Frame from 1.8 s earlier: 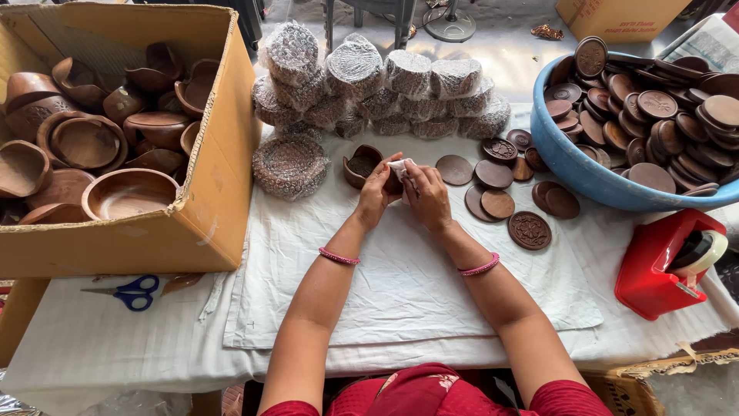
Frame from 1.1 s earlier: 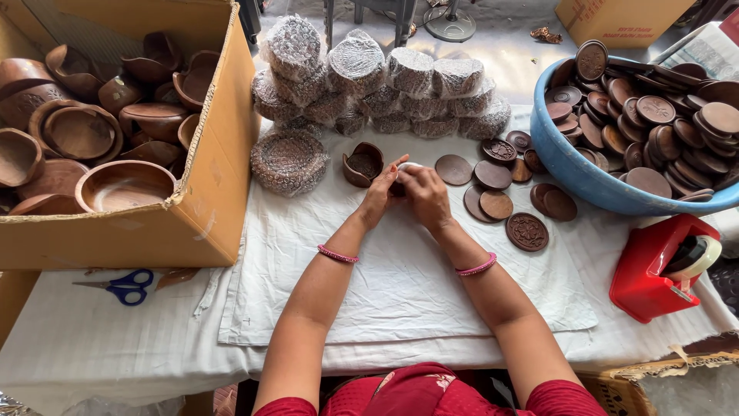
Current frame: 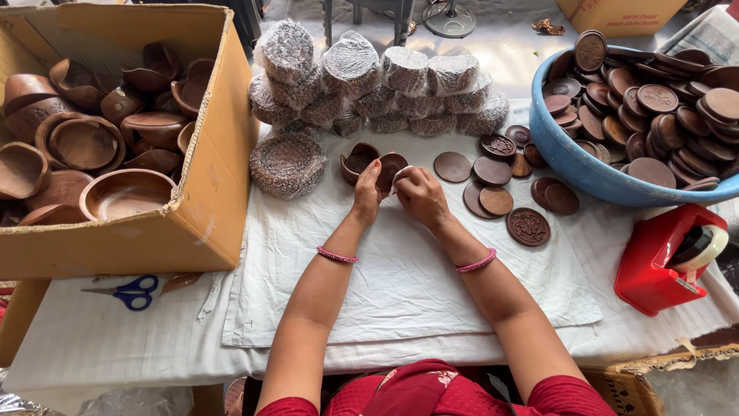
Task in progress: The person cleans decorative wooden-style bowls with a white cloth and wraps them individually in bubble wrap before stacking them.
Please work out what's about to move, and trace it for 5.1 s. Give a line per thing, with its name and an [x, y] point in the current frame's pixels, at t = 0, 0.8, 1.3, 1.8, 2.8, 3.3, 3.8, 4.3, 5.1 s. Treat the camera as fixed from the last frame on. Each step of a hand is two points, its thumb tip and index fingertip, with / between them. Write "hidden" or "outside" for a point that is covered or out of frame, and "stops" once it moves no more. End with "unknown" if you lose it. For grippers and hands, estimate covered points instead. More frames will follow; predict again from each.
white cleaning cloth: [400, 177] [403, 174] [412, 176] [414, 167] [395, 181] [479, 174] [467, 167] [398, 166] [399, 162]
dark brown wooden coaster: [390, 172] [389, 174] [394, 172] [403, 166] [364, 165] stops
warm brown wooden coaster: [495, 200] [495, 200] [495, 200] [495, 200] [495, 200] [491, 200] [489, 200] [392, 182] [394, 177]
left hand: [375, 162]/[391, 156] [380, 163]/[391, 160] [402, 175]/[384, 149] [383, 166]/[397, 163] [371, 171]/[370, 163] [400, 176]/[400, 166] [419, 191]/[418, 183] [378, 160]/[406, 155] [374, 160]/[397, 156]
right hand: [399, 189]/[398, 185] [402, 180]/[403, 176] [411, 174]/[414, 166] [400, 182]/[396, 172] [390, 196]/[393, 185] [472, 195]/[498, 181] [471, 189]/[480, 176] [404, 192]/[398, 170] [408, 190]/[405, 166]

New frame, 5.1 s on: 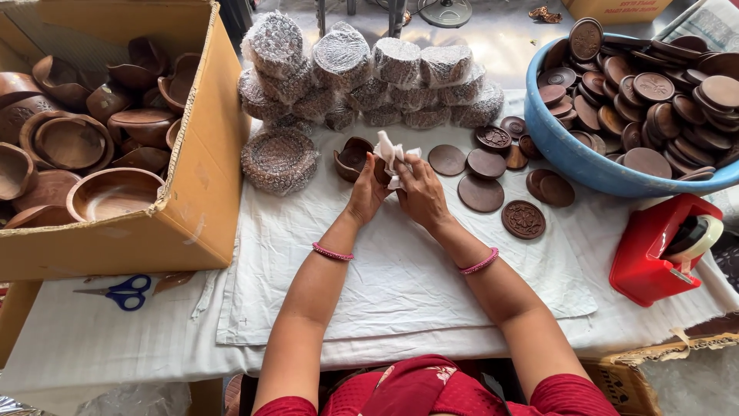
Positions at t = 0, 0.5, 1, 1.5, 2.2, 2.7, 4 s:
white cleaning cloth: [391, 156] [395, 158] [381, 149] [386, 160] [375, 169] stops
right hand: [401, 185]/[397, 160] [404, 188]/[399, 163] [393, 173]/[391, 157] [393, 181]/[394, 168] [377, 187]/[380, 168] [385, 187]/[378, 165] [384, 182]/[378, 158]

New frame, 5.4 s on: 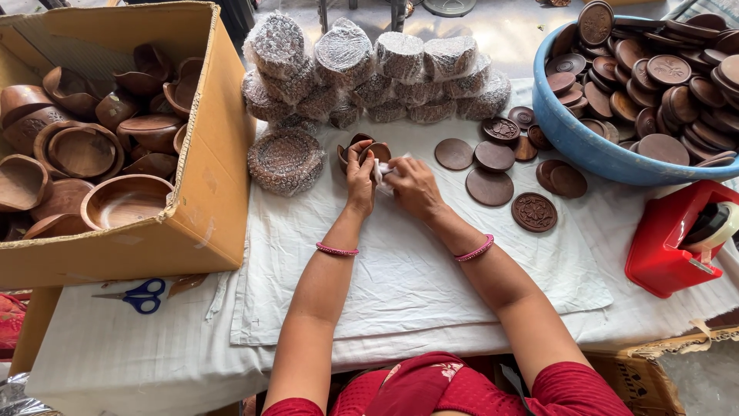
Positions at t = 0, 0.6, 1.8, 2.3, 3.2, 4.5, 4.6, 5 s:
white cleaning cloth: [380, 171] [385, 166] [390, 170] [389, 168] [391, 165] [402, 168] [406, 159] [385, 174]
warm brown wooden coaster: [373, 157] [387, 162] [382, 162] [382, 170] [380, 163] [377, 162] [382, 156] [380, 164]
left hand: [369, 152]/[370, 142] [373, 153]/[390, 146] [372, 152]/[391, 140] [376, 155]/[393, 145] [367, 151]/[389, 143] [366, 152]/[373, 147] [378, 154]/[379, 146] [365, 151]/[398, 145]
right hand: [392, 183]/[387, 179] [387, 182]/[380, 169] [393, 180]/[386, 161] [390, 182]/[386, 162] [391, 182]/[380, 162] [391, 166]/[395, 143] [398, 159]/[404, 142] [383, 193]/[367, 173]

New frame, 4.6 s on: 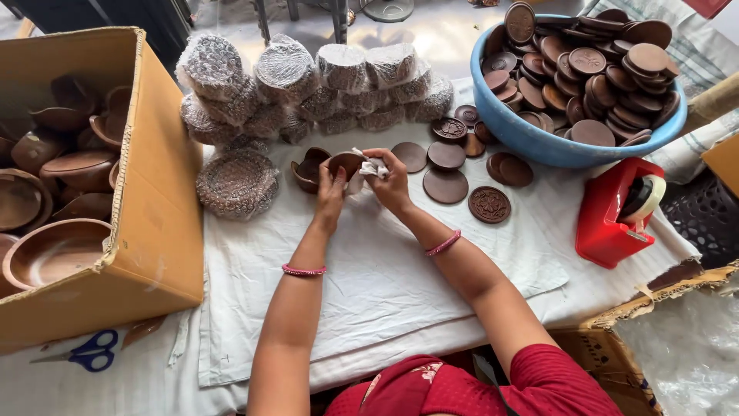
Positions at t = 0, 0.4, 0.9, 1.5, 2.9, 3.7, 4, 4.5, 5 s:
white cleaning cloth: [368, 170] [348, 186] [346, 180] [417, 149] [388, 172] [380, 185] [353, 167] [356, 174] [358, 174]
warm brown wooden coaster: [344, 169] [343, 177] [336, 176] [323, 169] [328, 174] [322, 168] stops
carved brown wooden coaster: [516, 171] [516, 171] [516, 171] [516, 171] [366, 160] [351, 176] [345, 178] [335, 172] [341, 174]
left hand: [340, 167]/[341, 159] [327, 165]/[359, 157] [315, 164]/[345, 153] [348, 168]/[319, 146] [349, 181]/[316, 161] [329, 165]/[351, 155] [328, 164]/[353, 156] [316, 164]/[332, 147] [325, 164]/[341, 149]
right hand: [361, 170]/[364, 153] [349, 205]/[331, 187] [350, 207]/[329, 177] [419, 153]/[409, 155] [382, 162]/[379, 150] [363, 175]/[366, 164] [348, 178]/[356, 154] [364, 186]/[352, 169] [370, 189]/[356, 164]

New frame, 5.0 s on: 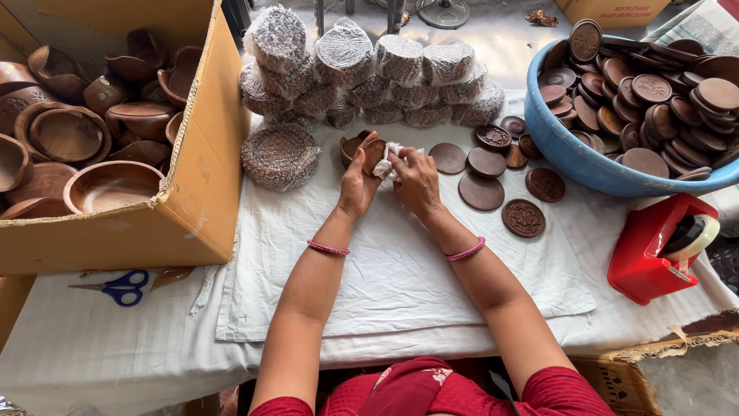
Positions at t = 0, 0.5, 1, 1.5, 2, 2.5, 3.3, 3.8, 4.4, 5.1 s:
white cleaning cloth: [389, 162] [382, 163] [390, 159] [385, 177] [378, 177] [383, 166] [383, 174] [392, 168] [393, 156] [388, 155]
left hand: [358, 148]/[376, 135] [361, 149]/[379, 137] [359, 148]/[378, 135] [349, 151]/[368, 138] [356, 151]/[375, 141] [372, 157]/[386, 149] [365, 154]/[381, 142] [353, 152]/[371, 139] [363, 154]/[384, 148] [364, 154]/[385, 148]
right hand: [399, 178]/[389, 151] [387, 182]/[372, 163] [396, 171]/[388, 154] [389, 188]/[381, 174] [384, 194]/[370, 180] [384, 179]/[378, 165] [383, 189]/[377, 175] [391, 183]/[384, 168] [395, 181]/[382, 157] [392, 183]/[377, 167]

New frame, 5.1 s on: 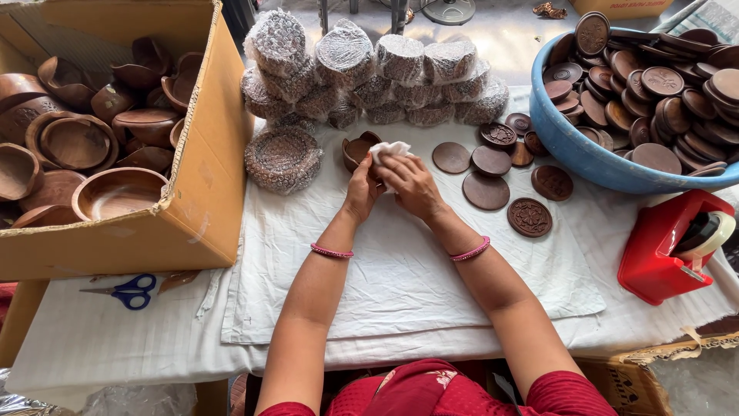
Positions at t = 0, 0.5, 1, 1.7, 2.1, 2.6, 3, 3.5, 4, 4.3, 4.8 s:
white cleaning cloth: [389, 154] [398, 151] [380, 170] [380, 173] [399, 153] [378, 189] [379, 188] [380, 189] [511, 129] [510, 138] [510, 139]
carved brown wooden coaster: [380, 169] [380, 162] [378, 158] [375, 172] [386, 172] [366, 148] stops
left hand: [366, 153]/[387, 147] [364, 151]/[384, 143] [355, 150]/[378, 141] [361, 154]/[385, 141] [373, 155]/[397, 149] [379, 159]/[363, 136] [374, 160]/[363, 144] [376, 168]/[363, 155] [376, 166]/[361, 161] [373, 165]/[361, 162] [399, 181]/[391, 172]
right hand: [394, 181]/[379, 165] [394, 172]/[386, 159] [381, 195]/[370, 172] [380, 194]/[372, 168] [390, 166]/[398, 133] [382, 197]/[375, 179] [385, 196]/[379, 180] [384, 197]/[379, 181] [525, 144]/[525, 128] [514, 156]/[523, 142] [504, 150]/[526, 147]

